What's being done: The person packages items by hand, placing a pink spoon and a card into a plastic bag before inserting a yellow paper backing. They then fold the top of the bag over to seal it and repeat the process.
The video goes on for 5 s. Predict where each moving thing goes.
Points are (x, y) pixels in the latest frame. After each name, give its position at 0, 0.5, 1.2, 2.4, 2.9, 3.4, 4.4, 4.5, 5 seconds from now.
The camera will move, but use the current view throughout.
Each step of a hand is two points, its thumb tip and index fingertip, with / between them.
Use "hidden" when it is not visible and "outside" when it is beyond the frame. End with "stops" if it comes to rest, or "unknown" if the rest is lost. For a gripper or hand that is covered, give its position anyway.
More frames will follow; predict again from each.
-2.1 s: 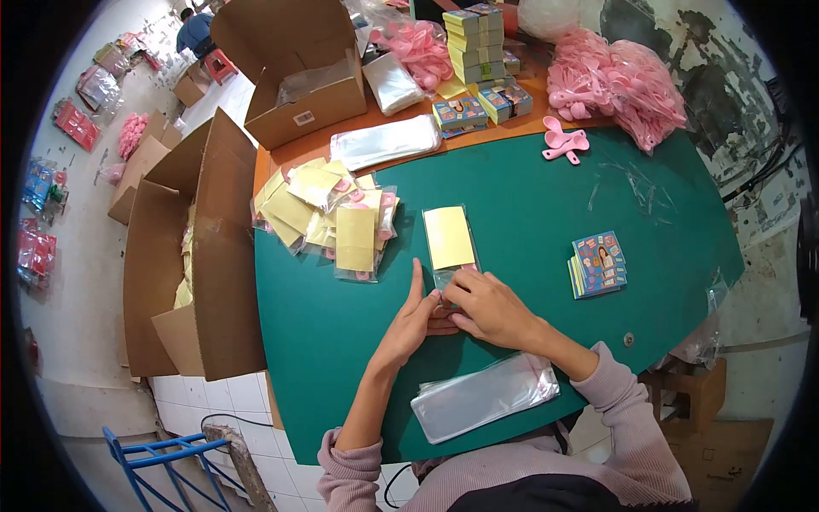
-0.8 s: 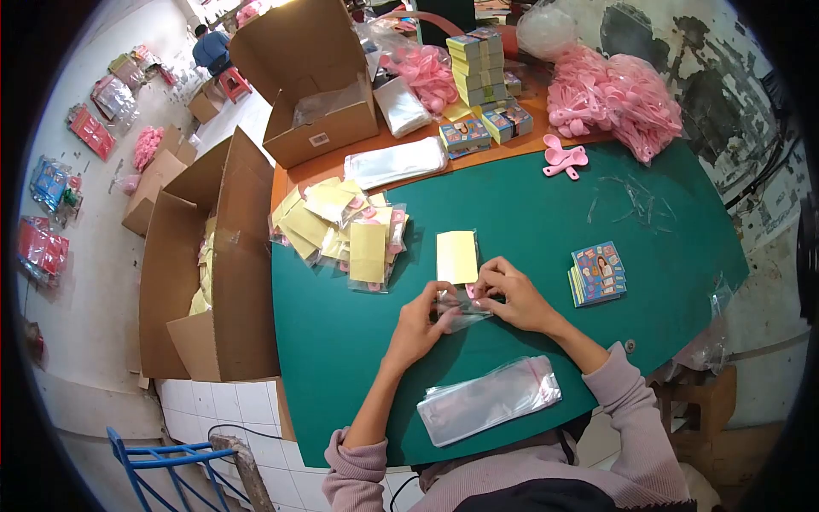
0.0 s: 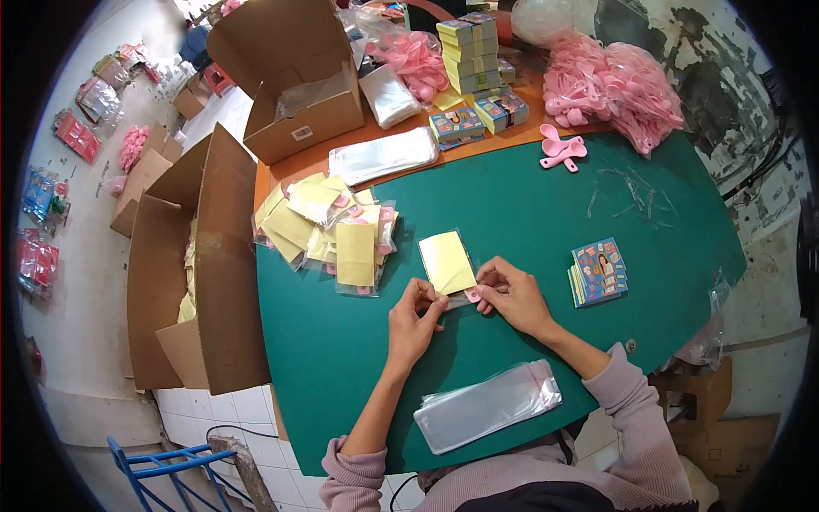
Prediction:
clear packet with yellow card and pink spoon: (448, 266) (437, 253) (308, 175) stops
clear plastic bag: hidden hidden (486, 395) (458, 335) (458, 317) (451, 323) (475, 312) (469, 308) (440, 282)
pink plastic spoon: (563, 154) (563, 154) (543, 190) (476, 304) (430, 339) (434, 339) (465, 326) (458, 323) (460, 298)
blue picture card with yellow back: (600, 269) (600, 269) (600, 269) (600, 269) (602, 267) (502, 284) (467, 307) (462, 300) (425, 264)
pink plastic spoon: (562, 146) (562, 146) (549, 223) (541, 270) stops
left hand: (444, 298)/(434, 297) (431, 287)/(418, 252) (489, 363)/(484, 348) (470, 309)/(475, 315) (455, 280)/(473, 291) (455, 283)/(465, 295) (441, 332)/(449, 285) (436, 328)/(444, 286) (435, 280)/(453, 273)
right hand: (474, 289)/(480, 278) (488, 271)/(485, 257) (540, 187)/(543, 177) (505, 269)/(500, 259) (614, 254)/(625, 248) (523, 271)/(525, 260) (483, 306)/(496, 295) (482, 306)/(495, 302) (463, 314)/(450, 287)

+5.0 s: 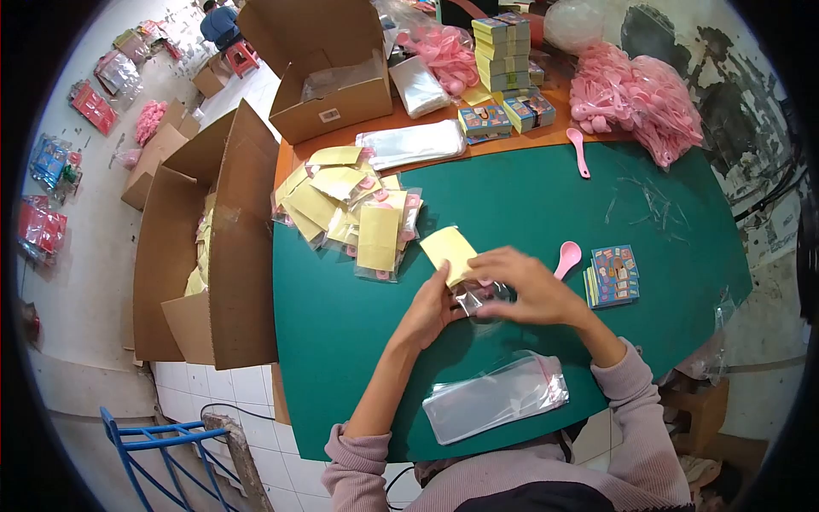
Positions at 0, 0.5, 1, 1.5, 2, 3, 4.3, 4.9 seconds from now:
clear plastic bag: (462, 271) (470, 261) (465, 257) (466, 262) (468, 263) (467, 256) (457, 256) (423, 247)
pink plastic spoon: (483, 287) (485, 268) (484, 273) (483, 278) (484, 279) (479, 273) (472, 284) (417, 284)
blue picture card with yellow back: (449, 252) (463, 236) (463, 242) (462, 248) (465, 248) (463, 243) (455, 248) (423, 244)
pink plastic spoon: (566, 262) (566, 262) (566, 262) (566, 262) (566, 262) (566, 262) (566, 262) (584, 262)
left hand: (457, 268)/(474, 264) (462, 301)/(450, 274) (436, 289)/(442, 272) (462, 300)/(451, 264) (461, 306)/(457, 269) (459, 297)/(473, 287) (448, 285)/(439, 256) (504, 361)/(500, 349)
right hand: (484, 304)/(473, 276) (482, 258)/(490, 240) (465, 312)/(471, 303) (475, 328)/(480, 317) (483, 329)/(484, 313) (504, 301)/(501, 264) (497, 278)/(491, 253) (545, 301)/(537, 291)

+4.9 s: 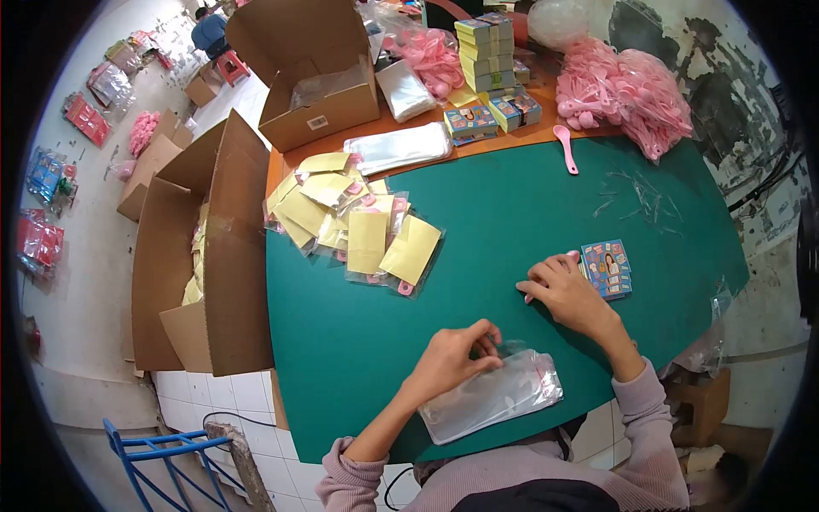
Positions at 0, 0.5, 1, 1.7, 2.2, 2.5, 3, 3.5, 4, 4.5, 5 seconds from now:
pink plastic spoon: (572, 259) (503, 244) (492, 263) (467, 283) (438, 309) (438, 311) (440, 314) (440, 317) (440, 314) (450, 335) (467, 306)
clear plastic bag: (491, 389) (448, 332) (457, 325) (462, 305) (465, 291) (464, 292) (467, 296) (458, 304) (461, 301) (470, 328) (481, 298)
blue picture card with yellow back: (607, 268) (607, 268) (607, 268) (607, 268) (608, 268) (615, 263) (572, 249) (526, 232) (513, 237) (488, 312) (470, 293)
left hand: (495, 360)/(490, 348) (463, 286)/(454, 270) (466, 288)/(464, 266) (465, 271)/(481, 277) (455, 262)/(472, 267) (457, 263)/(473, 268) (461, 268)/(477, 274) (466, 271)/(480, 280) (462, 269)/(477, 279) (486, 298)/(485, 304) (447, 316)/(448, 282)
right hand: (535, 299)/(526, 290) (523, 222)/(521, 216) (508, 243)/(506, 233) (517, 261)/(497, 245) (632, 253)/(641, 239) (626, 260)/(636, 251) (591, 229)/(593, 222) (547, 218)/(549, 213) (537, 224)/(540, 219) (496, 310)/(502, 296) (501, 297)/(515, 292)

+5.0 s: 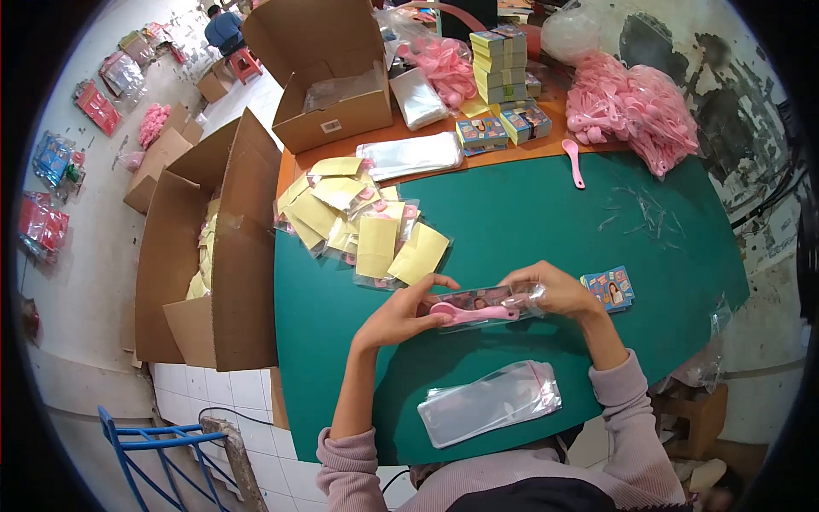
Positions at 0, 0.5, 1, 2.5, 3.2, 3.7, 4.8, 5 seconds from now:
pink plastic spoon: (472, 314) (490, 323) (481, 292) (489, 300) (495, 310) (494, 309) hidden hidden
clear plastic bag: (486, 306) (470, 311) (475, 278) (480, 284) (480, 281) (477, 281) (392, 247) (392, 247)
blue picture card with yellow back: (476, 301) (462, 292) (473, 256) (480, 266) (480, 275) (477, 277) (392, 249) (392, 249)
pink plastic spoon: (573, 163) (573, 163) (573, 163) (573, 163) (573, 163) (573, 163) (529, 259) (533, 290)
clear plastic bag: hidden hidden hidden hidden hidden hidden (490, 392) (470, 356)
left hand: (453, 322)/(454, 289) (464, 298)/(474, 293) (462, 322)/(453, 294) (463, 319)/(476, 313) (472, 318)/(466, 311) (468, 310)/(456, 309) (486, 360)/(486, 356) (477, 335)/(478, 333)
right hand: (506, 306)/(519, 301) (495, 301)/(491, 250) (483, 278)/(489, 254) (494, 320)/(494, 297) (503, 309)/(505, 310) (505, 301)/(510, 299) (556, 260)/(546, 252) (555, 288)/(551, 275)

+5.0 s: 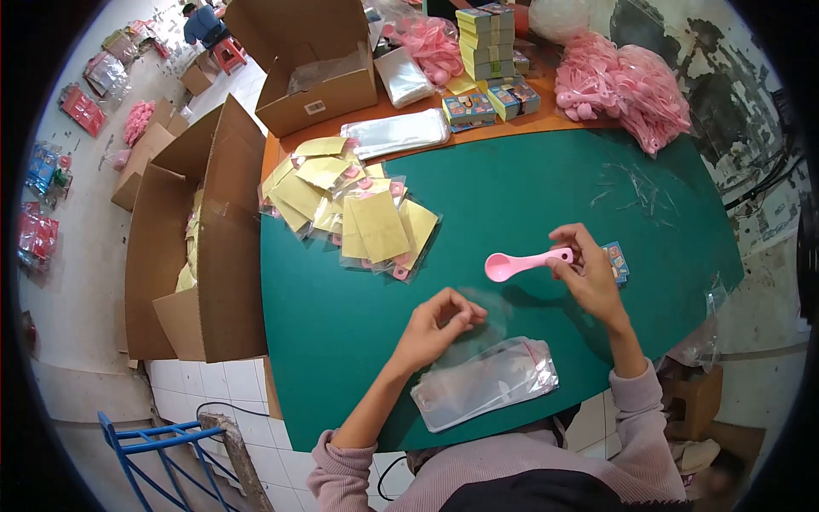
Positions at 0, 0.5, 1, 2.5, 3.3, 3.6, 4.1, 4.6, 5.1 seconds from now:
pink plastic spoon: (526, 264) (503, 261) (477, 286) (436, 316) (440, 320) (444, 319) (447, 319) (439, 328) (466, 296)
clear plastic bag: (463, 335) (444, 326) (458, 317) (452, 294) (458, 301) (458, 303) (463, 308) (456, 318) (474, 287)
left hand: (470, 312)/(470, 311) (455, 287)/(451, 271) (463, 277)/(470, 260) (453, 260)/(463, 275) (463, 275)/(474, 274) (466, 277)/(477, 270) (472, 282)/(474, 253) (472, 287)/(470, 251) (433, 316)/(449, 267)
right hand: (549, 262)/(544, 249) (526, 252)/(532, 231) (493, 267)/(492, 236) (497, 236)/(513, 228) (500, 270)/(491, 266) (494, 277)/(488, 271) (485, 298)/(477, 281) (483, 302)/(475, 286) (490, 284)/(496, 279)

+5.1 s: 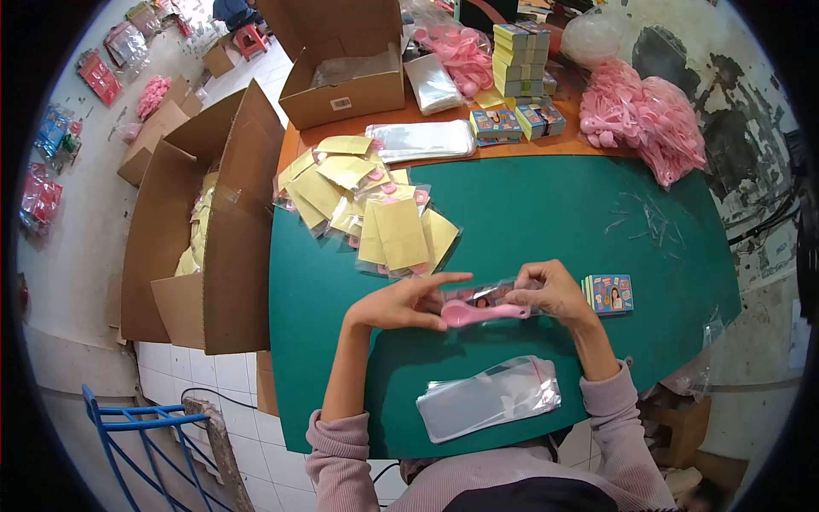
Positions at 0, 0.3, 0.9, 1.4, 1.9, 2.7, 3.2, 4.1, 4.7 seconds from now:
pink plastic spoon: (484, 312) (497, 246) (501, 262) (504, 275) (502, 283) (500, 297) (510, 296) (503, 298) (500, 299)
clear plastic bag: (491, 303) (507, 251) (490, 264) (490, 258) (487, 275) (487, 279) (494, 287) (487, 268) (485, 269)
left hand: (449, 328)/(467, 281) (465, 266)/(467, 262) (473, 310)/(477, 292) (461, 294)/(452, 269) (474, 302)/(452, 263) (473, 302)/(484, 304) (474, 318)/(475, 304) (477, 298)/(463, 293) (472, 302)/(468, 272)
right hand: (508, 302)/(513, 297) (526, 267)/(527, 256) (501, 274)/(505, 246) (477, 322)/(481, 308) (484, 336)/(490, 325) (666, 235)/(669, 212) (513, 309)/(513, 295) (508, 291)/(514, 290) (506, 297)/(506, 269)

